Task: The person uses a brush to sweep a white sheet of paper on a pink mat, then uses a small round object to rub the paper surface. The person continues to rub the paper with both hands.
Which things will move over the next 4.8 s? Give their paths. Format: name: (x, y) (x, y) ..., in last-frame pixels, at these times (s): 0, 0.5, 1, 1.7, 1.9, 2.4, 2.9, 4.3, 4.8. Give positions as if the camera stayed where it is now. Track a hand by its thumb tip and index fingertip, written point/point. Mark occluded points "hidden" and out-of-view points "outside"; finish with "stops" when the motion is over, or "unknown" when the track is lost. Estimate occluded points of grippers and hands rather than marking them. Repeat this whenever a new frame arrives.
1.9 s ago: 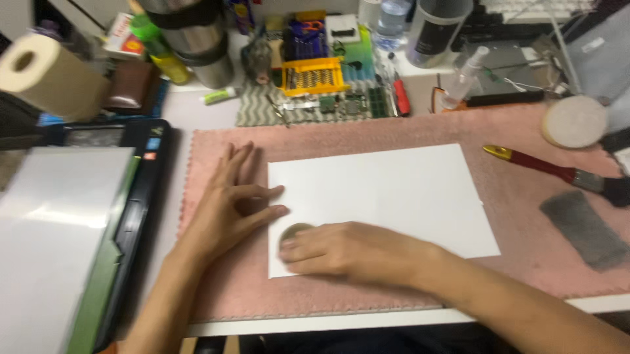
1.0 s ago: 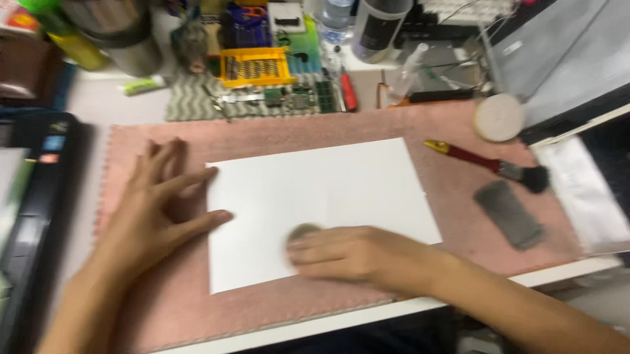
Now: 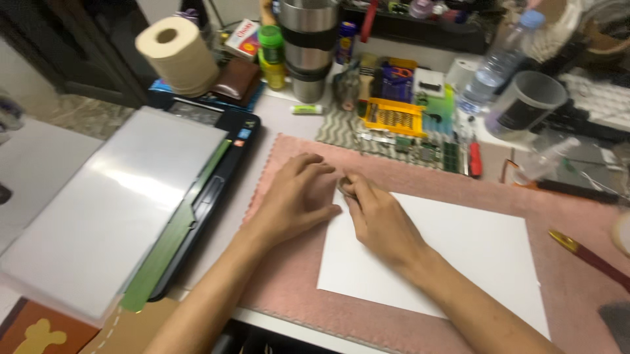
round olive-brown pad: (348, 187) (342, 188) (346, 194) (346, 205) (340, 227) (376, 197) (358, 289) (417, 230) (451, 217)
left hand: (338, 212)/(335, 169) (343, 212)/(351, 159) (339, 210)/(355, 162) (319, 201)/(357, 174) (325, 204)/(365, 173) (343, 208)/(346, 198) (344, 209)/(350, 194) (393, 231)/(398, 213) (420, 236)/(428, 208)
right hand: (345, 196)/(340, 188) (351, 204)/(331, 191) (348, 203)/(332, 196) (344, 220)/(329, 213) (340, 245)/(324, 235) (383, 207)/(368, 190) (378, 321)/(337, 298) (438, 264)/(399, 228) (471, 229)/(438, 213)

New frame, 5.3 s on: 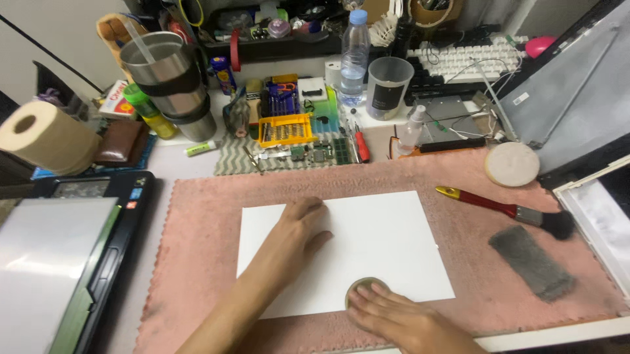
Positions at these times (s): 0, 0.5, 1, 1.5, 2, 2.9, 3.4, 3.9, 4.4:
round olive-brown pad: (367, 297) (366, 212) (392, 228) (407, 273) (405, 194) (307, 289) (300, 303) (247, 304) (397, 275)
left hand: (328, 234)/(326, 215) (344, 226)/(353, 211) (349, 218)/(353, 203) (358, 224)/(358, 211) (385, 232)/(380, 206) (238, 248)/(246, 237) (244, 287)/(244, 263) (251, 277)/(251, 252) (255, 278)/(256, 246)
right hand: (380, 343)/(350, 310) (383, 232)/(351, 211) (423, 255)/(382, 229) (425, 304)/(388, 277) (421, 212)/(390, 192) (352, 294)/(309, 290) (316, 319)/(287, 303) (263, 327)/(231, 325) (419, 296)/(385, 286)

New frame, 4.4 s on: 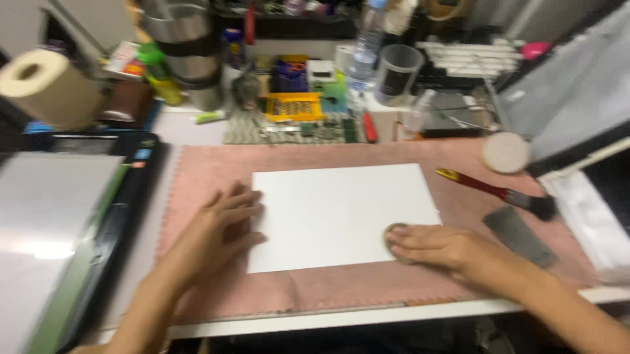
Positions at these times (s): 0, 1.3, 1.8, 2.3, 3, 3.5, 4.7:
round olive-brown pad: (402, 242) (336, 184) (257, 169) (266, 183) (266, 222) (280, 204) (324, 172)
left hand: (265, 242)/(266, 212) (209, 311)/(205, 284) (203, 241)/(196, 246) (269, 216)/(256, 164) (266, 199)/(270, 168) (266, 211)/(269, 182) (291, 194)/(301, 174)
right hand: (422, 262)/(391, 252) (341, 189)/(332, 182) (264, 178)/(246, 158) (279, 196)/(253, 186) (285, 243)/(248, 223) (328, 220)/(275, 201) (357, 191)/(314, 165)

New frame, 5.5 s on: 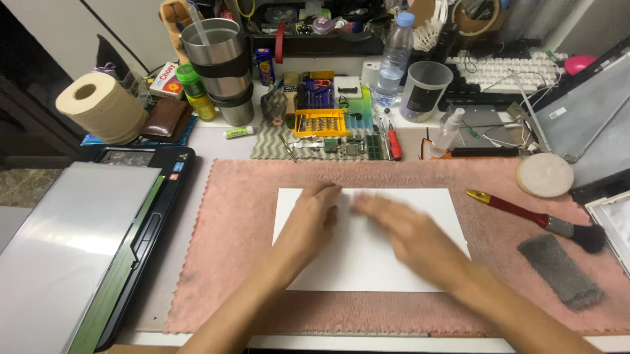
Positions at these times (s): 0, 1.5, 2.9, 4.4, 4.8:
round olive-brown pad: (362, 206) (404, 290) (442, 242) (378, 262) (473, 257)
left hand: (335, 211)/(340, 193) (365, 219)/(361, 205) (405, 232)/(390, 202) (288, 248)/(293, 211) (278, 250)/(283, 210)
right hand: (392, 222)/(352, 204) (431, 322)/(386, 295) (459, 269)/(427, 238) (396, 284)/(358, 282) (494, 275)/(456, 266)

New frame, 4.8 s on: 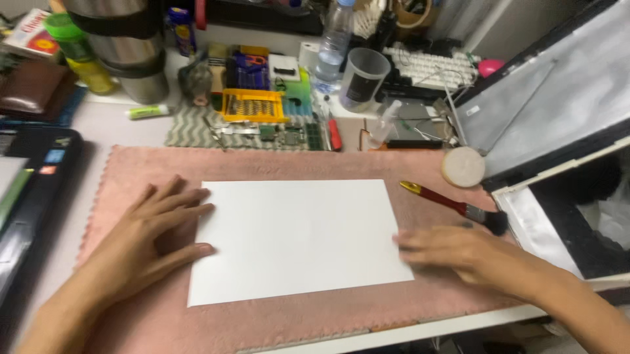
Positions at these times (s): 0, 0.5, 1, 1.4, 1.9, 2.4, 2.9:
round olive-brown pad: (413, 248) (223, 249) (331, 247) (374, 219) (262, 233) (376, 208) (245, 223)
left hand: (209, 255)/(214, 207) (207, 310)/(207, 204) (211, 306)/(214, 204) (214, 290)/(215, 203) (223, 284)/(206, 188) (225, 281)/(208, 188) (224, 261)/(202, 164)
right hand: (431, 263)/(399, 258) (248, 247)/(207, 250) (342, 262)/(319, 262) (395, 229)/(358, 221) (262, 248)/(244, 249) (389, 223)/(361, 214) (242, 238)/(228, 235)

